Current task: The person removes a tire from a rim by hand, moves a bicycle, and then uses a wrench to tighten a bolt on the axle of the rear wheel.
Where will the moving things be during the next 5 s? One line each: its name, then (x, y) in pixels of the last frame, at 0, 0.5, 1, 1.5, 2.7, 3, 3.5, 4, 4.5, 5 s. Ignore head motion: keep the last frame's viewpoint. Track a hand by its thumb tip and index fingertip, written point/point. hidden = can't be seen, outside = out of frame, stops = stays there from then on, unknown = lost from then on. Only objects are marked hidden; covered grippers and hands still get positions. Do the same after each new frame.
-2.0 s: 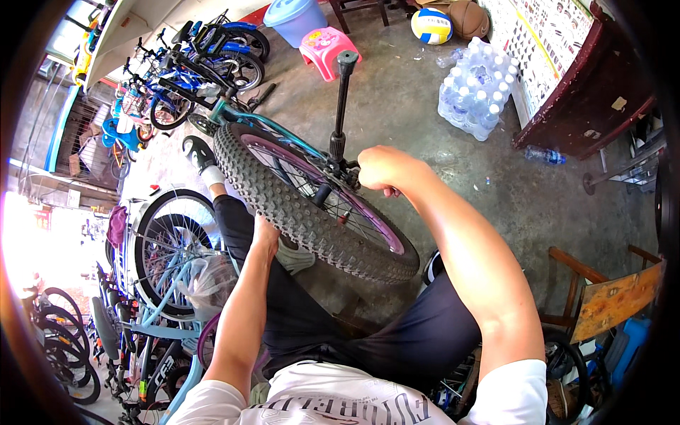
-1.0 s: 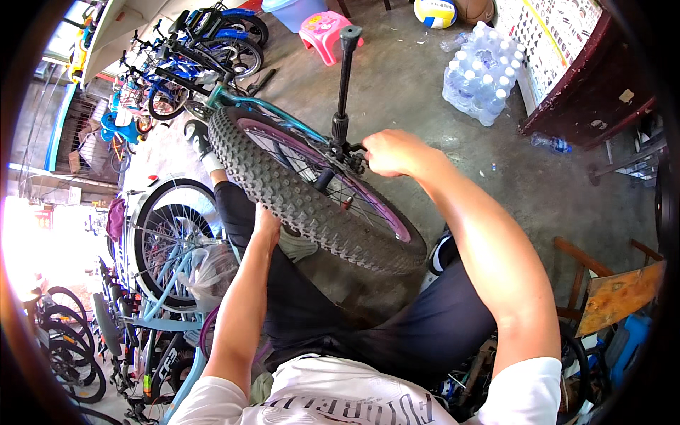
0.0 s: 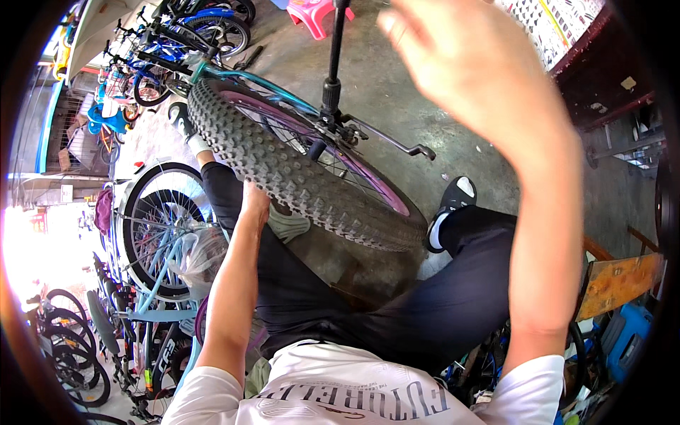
bicycle wheel with purple rim and knobby tire: (308, 161) (318, 152) (309, 154) (306, 166) (316, 125) stops
dark offset ring wrench: (390, 139) (390, 139) (390, 139) (385, 145) (385, 122) (413, 137) (357, 97) (295, 61) (323, 51) (321, 53)
left hand: (271, 175)/(269, 159) (270, 169)/(272, 157) (263, 154)/(266, 146) (263, 144)/(273, 160) (273, 133)/(284, 141) (274, 126)/(287, 137) (275, 133)/(284, 139) (273, 135)/(279, 137) (272, 130)/(282, 137) (272, 129)/(281, 137)
right hand: (397, 29)/(419, 28) (396, 121)/(421, 129) (390, 123)/(408, 121) (393, 128)/(403, 145) (421, 156)/(412, 145) (421, 153)/(412, 144) (371, 123)/(366, 119) (309, 52)/(299, 50) (333, 42)/(315, 58) (330, 45)/(312, 58)

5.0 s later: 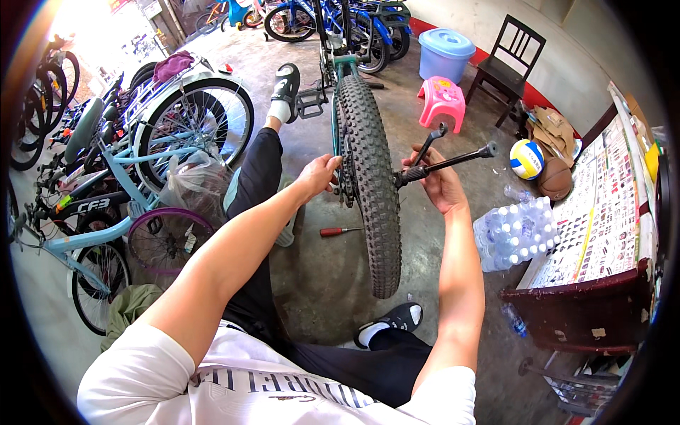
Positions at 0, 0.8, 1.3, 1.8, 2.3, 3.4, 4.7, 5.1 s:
bicycle wheel with purple rim and knobby tire: (371, 183) (368, 182) (369, 184) (362, 186) (347, 186) stops
dark offset ring wrench: (423, 150) (426, 143) (424, 134) (441, 156) (443, 191) (421, 221) (420, 226) (410, 223)
left hand: (339, 158)/(337, 167) (339, 158)/(336, 168) (340, 158)/(338, 167) (331, 159)/(334, 168) (310, 175)/(317, 170) (324, 162)/(330, 163) (322, 170)/(330, 166) (323, 163)/(326, 164)
right hand: (434, 152)/(414, 146) (433, 146)/(415, 141) (424, 140)/(410, 140) (439, 140)/(431, 144) (449, 182)/(440, 180) (411, 204)/(411, 210) (414, 210)/(414, 217) (407, 213)/(401, 202)

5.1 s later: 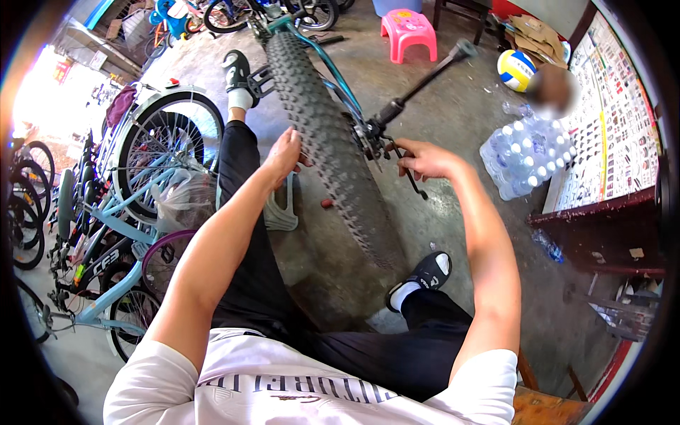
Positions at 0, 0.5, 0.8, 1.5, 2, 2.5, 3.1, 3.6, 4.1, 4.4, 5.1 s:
bicycle wheel with purple rim and knobby tire: (334, 147) (352, 142) (354, 140) (345, 141) (345, 143) (341, 146) (340, 150) (341, 150) (341, 150) (344, 151) (345, 160)
dark offset ring wrench: (407, 170) (407, 135) (420, 174) (408, 169) (403, 151) (403, 151) (403, 148) (401, 148) (407, 155) (451, 210) (451, 250)
left hand: (294, 134)/(300, 134) (308, 123)/(315, 135) (309, 122)/(316, 137) (308, 124)/(315, 131) (307, 123)/(315, 132) (302, 122)/(312, 138) (303, 124)/(312, 139) (304, 125)/(313, 134) (304, 122)/(314, 139) (306, 124)/(316, 135) (231, 144)/(251, 150)
right hand: (399, 160)/(390, 149) (403, 143)/(405, 138) (408, 156)/(404, 158) (396, 156)/(397, 155) (401, 145)/(405, 143) (381, 127)/(380, 133) (376, 127)/(382, 136) (383, 132)/(383, 136) (392, 124)/(386, 138) (439, 189)/(442, 197) (449, 242)/(443, 245)

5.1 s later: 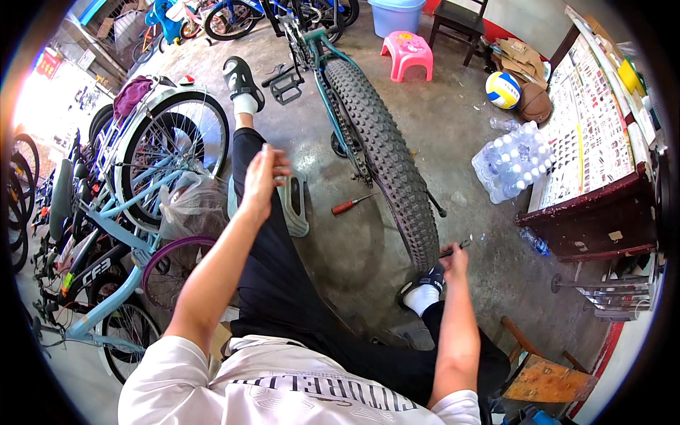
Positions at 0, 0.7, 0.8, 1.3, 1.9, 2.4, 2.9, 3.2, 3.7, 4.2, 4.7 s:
bicycle wheel with purple rim and knobby tire: (385, 165) (385, 165) (385, 165) (401, 166) (415, 179) (412, 174) (413, 174) (404, 163) (400, 153) (420, 167) (462, 220)
dark offset ring wrench: (455, 249) (383, 250) stops
left hand: (270, 144)/(285, 153) (357, 192)/(359, 197) (362, 191)/(364, 195) (356, 195)/(358, 197) (362, 177)/(369, 181) (366, 162)/(374, 169) (386, 165)/(381, 171) (391, 164)/(382, 173) (360, 190)/(354, 193) (340, 186)/(333, 186) (352, 180)/(352, 187)
right hand: (453, 242)/(447, 245) (467, 189)/(460, 185) (456, 189)/(458, 164) (431, 205)/(447, 156) (453, 234)/(475, 186) (451, 225)/(472, 175) (447, 218)/(470, 166) (433, 196)/(456, 146) (432, 169)/(447, 123) (463, 196)/(477, 143) (519, 299)/(547, 241)

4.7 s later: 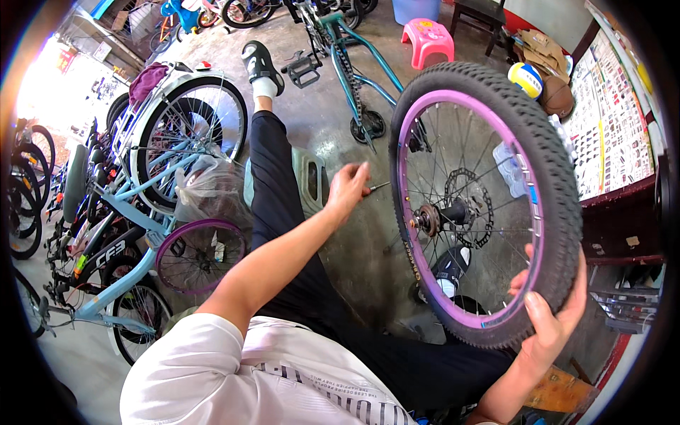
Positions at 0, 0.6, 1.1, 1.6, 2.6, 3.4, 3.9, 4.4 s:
bicycle wheel with purple rim and knobby tire: (478, 208) (476, 225) (429, 241) (474, 215) (445, 132) (387, 124) (385, 124) (402, 130)
teal bicycle frame: (331, 22) (331, 22) (337, 22) outside (394, 20) stops
left hand: (367, 166)/(367, 173) (339, 130)/(348, 136) (363, 79)/(364, 90) outside/(443, 20) (401, 46)/(404, 52) (344, 139)/(348, 143) (348, 143)/(351, 142) (357, 127)/(359, 125)
right hand: (534, 295)/(565, 234) (513, 329)/(557, 262) (450, 297)/(482, 251) (492, 262)/(523, 229) (455, 122)/(474, 99) (366, 96)/(384, 86) (365, 99)/(384, 89) (370, 101)/(385, 90)

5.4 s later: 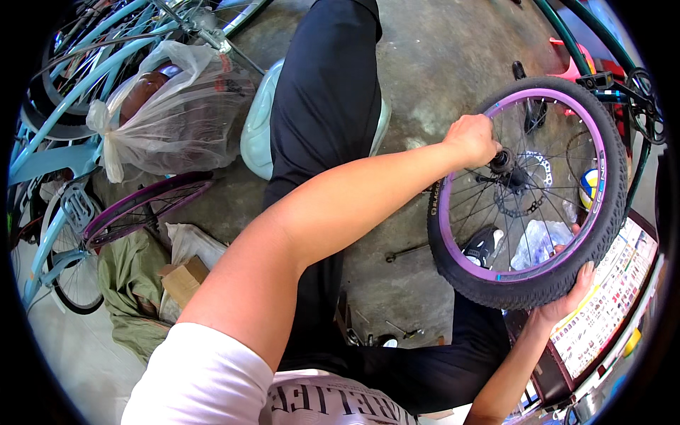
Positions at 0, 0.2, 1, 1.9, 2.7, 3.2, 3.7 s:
bicycle wheel with purple rim and knobby tire: (525, 189) (524, 189) (527, 187) (527, 196) (552, 256) (535, 255) (501, 199)
left hand: (498, 150)/(486, 145) (499, 152)/(488, 146) (506, 157)/(493, 151) (476, 135)/(472, 133) (521, 137)/(510, 112) (550, 254)/(581, 202) (544, 264)/(575, 212)
right hand: (591, 265)/(589, 231) (591, 269)/(589, 234) (598, 275)/(595, 239) (558, 249)/(571, 224) (603, 247)/(591, 215) (519, 201)/(507, 201) (502, 185)/(490, 183)

